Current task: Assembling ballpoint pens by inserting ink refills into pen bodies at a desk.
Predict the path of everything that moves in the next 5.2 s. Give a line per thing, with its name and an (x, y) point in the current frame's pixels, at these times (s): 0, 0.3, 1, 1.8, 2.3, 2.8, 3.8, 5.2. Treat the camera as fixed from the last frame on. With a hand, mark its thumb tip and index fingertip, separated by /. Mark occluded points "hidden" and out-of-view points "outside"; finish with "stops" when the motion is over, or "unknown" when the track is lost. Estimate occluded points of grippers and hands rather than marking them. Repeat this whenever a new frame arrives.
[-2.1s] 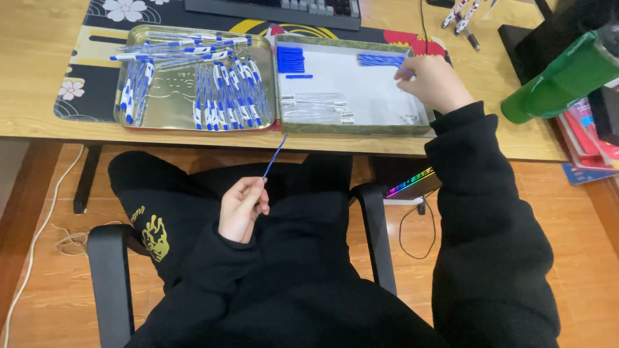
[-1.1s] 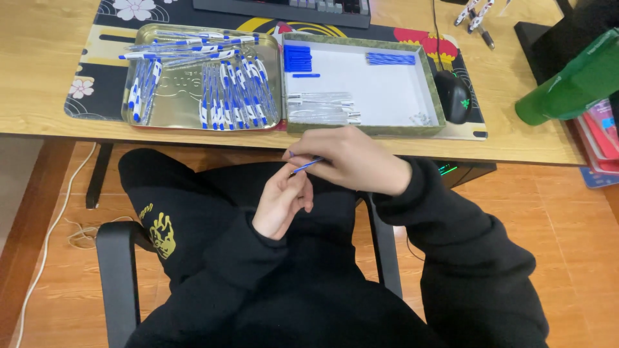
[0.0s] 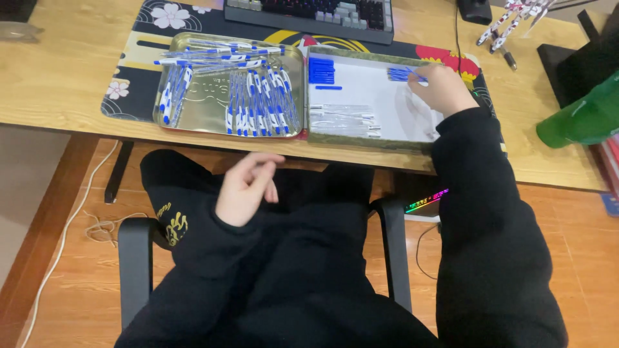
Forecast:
blue ink refill: (420, 77) (431, 59) (449, 99) (339, 195) (316, 209) (322, 198) (463, 100) (490, 108)
clear pen body with white clip: (229, 104) (229, 104) (230, 98) (280, 196) (274, 190) (287, 204) (297, 208) (292, 205)
black computer mouse: (478, 118) (478, 118) (478, 118) (478, 118) (478, 118) (478, 118) (476, 114) (496, 124)
left hand: (272, 166)/(283, 162) (243, 104)/(242, 94) (227, 107)/(229, 90) (271, 188)/(273, 184) (274, 185)/(276, 180) (294, 202)/(290, 196) (296, 203)/(299, 198) (292, 200)/(296, 192)
right hand: (407, 79)/(413, 74) (419, 60)/(402, 74) (445, 80)/(420, 87) (343, 187)/(324, 191) (307, 203)/(290, 200) (315, 197)/(299, 199) (463, 105)/(463, 96) (489, 120)/(494, 107)

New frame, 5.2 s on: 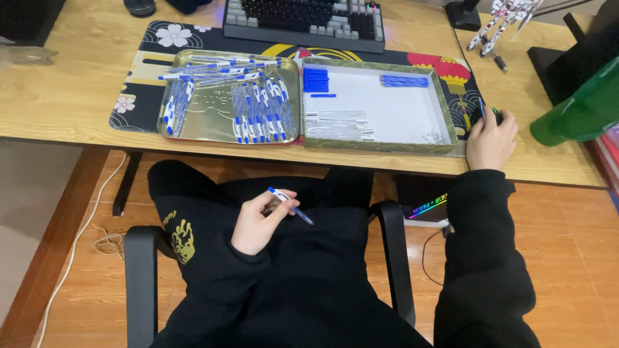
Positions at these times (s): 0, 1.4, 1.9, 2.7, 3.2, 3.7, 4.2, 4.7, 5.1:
blue ink refill: (483, 109) (482, 103) (459, 121) (306, 198) (322, 193) (381, 91) (389, 57) (470, 103) (473, 100)
clear pen body with white clip: (291, 206) (283, 198) (289, 205) (280, 204) (296, 208) (289, 217) (283, 217) (286, 225) (291, 226)
blue pen plunger: hidden hidden hidden hidden (306, 198) (348, 101) (316, 105) stops
right hand: (483, 121)/(487, 108) (484, 109)/(485, 112) (441, 123)/(428, 119) (296, 201)/(293, 195) (310, 191)/(308, 192) (360, 105)/(356, 96) (385, 63)/(384, 48) (474, 109)/(474, 113) (477, 103)/(478, 104)

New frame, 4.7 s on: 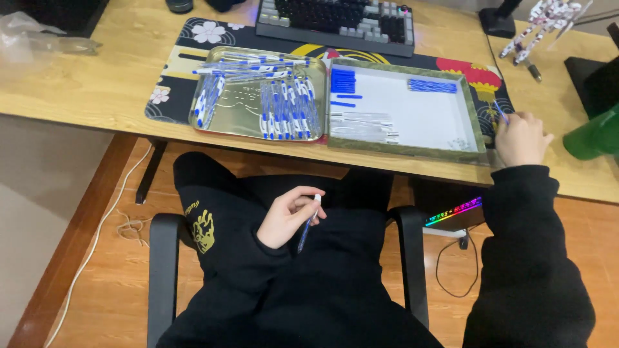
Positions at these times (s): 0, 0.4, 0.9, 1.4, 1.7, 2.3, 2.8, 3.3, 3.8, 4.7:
blue ink refill: (501, 112) (505, 109) (422, 166) (395, 164) (365, 150) (453, 85) (378, 120) (361, 140) (368, 131) (367, 136)
clear pen body with white clip: (309, 223) (313, 224) (330, 208) (328, 179) (323, 156) (407, 86) (364, 133) hidden hidden hidden
blue ink refill: hidden hidden hidden hidden (311, 183) (316, 168) (312, 165) (317, 169) (319, 170) (322, 174)
left hand: (319, 204)/(325, 196) (320, 204)/(325, 198) (310, 192)/(312, 184) (304, 191)/(307, 186) (305, 195)/(310, 193) (303, 191)/(309, 189) (300, 190)/(306, 189) (304, 191)/(310, 190) (306, 194)/(310, 193) (308, 194)/(313, 194)
right hand: (505, 118)/(504, 123) (509, 112)/(510, 114) (407, 158)/(395, 157) (347, 173)/(347, 164) (317, 157)/(319, 147) (408, 92)/(397, 81) (370, 130)/(371, 127) (334, 147)/(324, 138) (335, 152)/(332, 142) (336, 151)/(331, 147)

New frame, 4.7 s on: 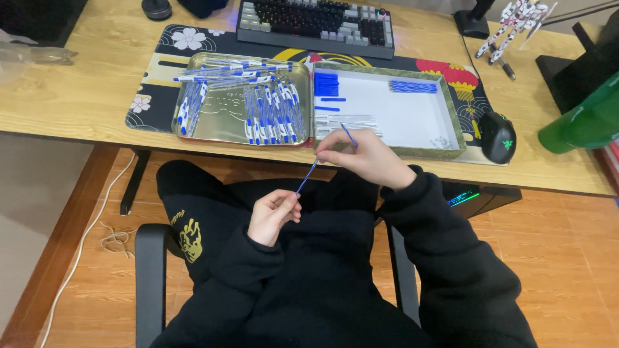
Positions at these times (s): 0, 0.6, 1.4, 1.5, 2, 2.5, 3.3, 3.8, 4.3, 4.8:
blue ink refill: (349, 136) (440, 112) (319, 179) (347, 139) (403, 100) (485, 98) (483, 117) (502, 110) (514, 120) (343, 210)
blue ink refill: (308, 176) (310, 173) (365, 124) (372, 119) (402, 92) (413, 96) stops
blue and white ballpoint pen: hidden (248, 117) (248, 117) (248, 117) (248, 117) (248, 117) (248, 117) (231, 116) (219, 88) (300, 211)
left hand: (295, 196)/(300, 196) (296, 195)/(301, 195) (297, 203)/(304, 190) (298, 204)/(308, 191) (299, 200)/(312, 200) (292, 193)/(303, 190) (247, 115)/(242, 106) (238, 117)/(232, 108) (224, 121)/(213, 99) (298, 198)/(295, 186)
right hand: (320, 152)/(315, 149) (440, 128)/(441, 134) (300, 177)/(289, 172) (335, 136)/(325, 130) (413, 99)/(415, 95) (486, 98)/(489, 99) (488, 121)/(491, 115) (499, 110)/(505, 102) (505, 109)/(487, 101) (327, 195)/(320, 181)

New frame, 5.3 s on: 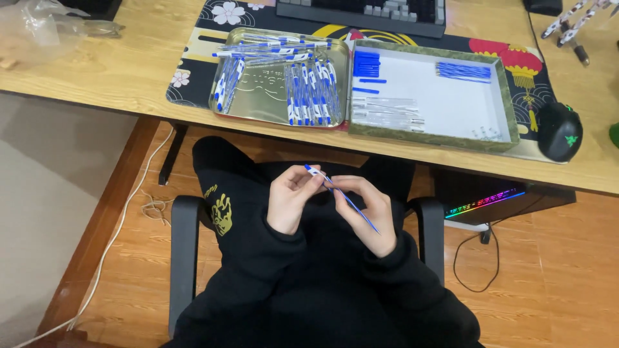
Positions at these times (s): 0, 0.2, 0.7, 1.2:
blue ink refill: (356, 208) (354, 203) (351, 209) (364, 185)
right hand: (334, 192)/(332, 184) (330, 192)/(328, 190) (329, 192)/(327, 186) (346, 180)/(334, 181)

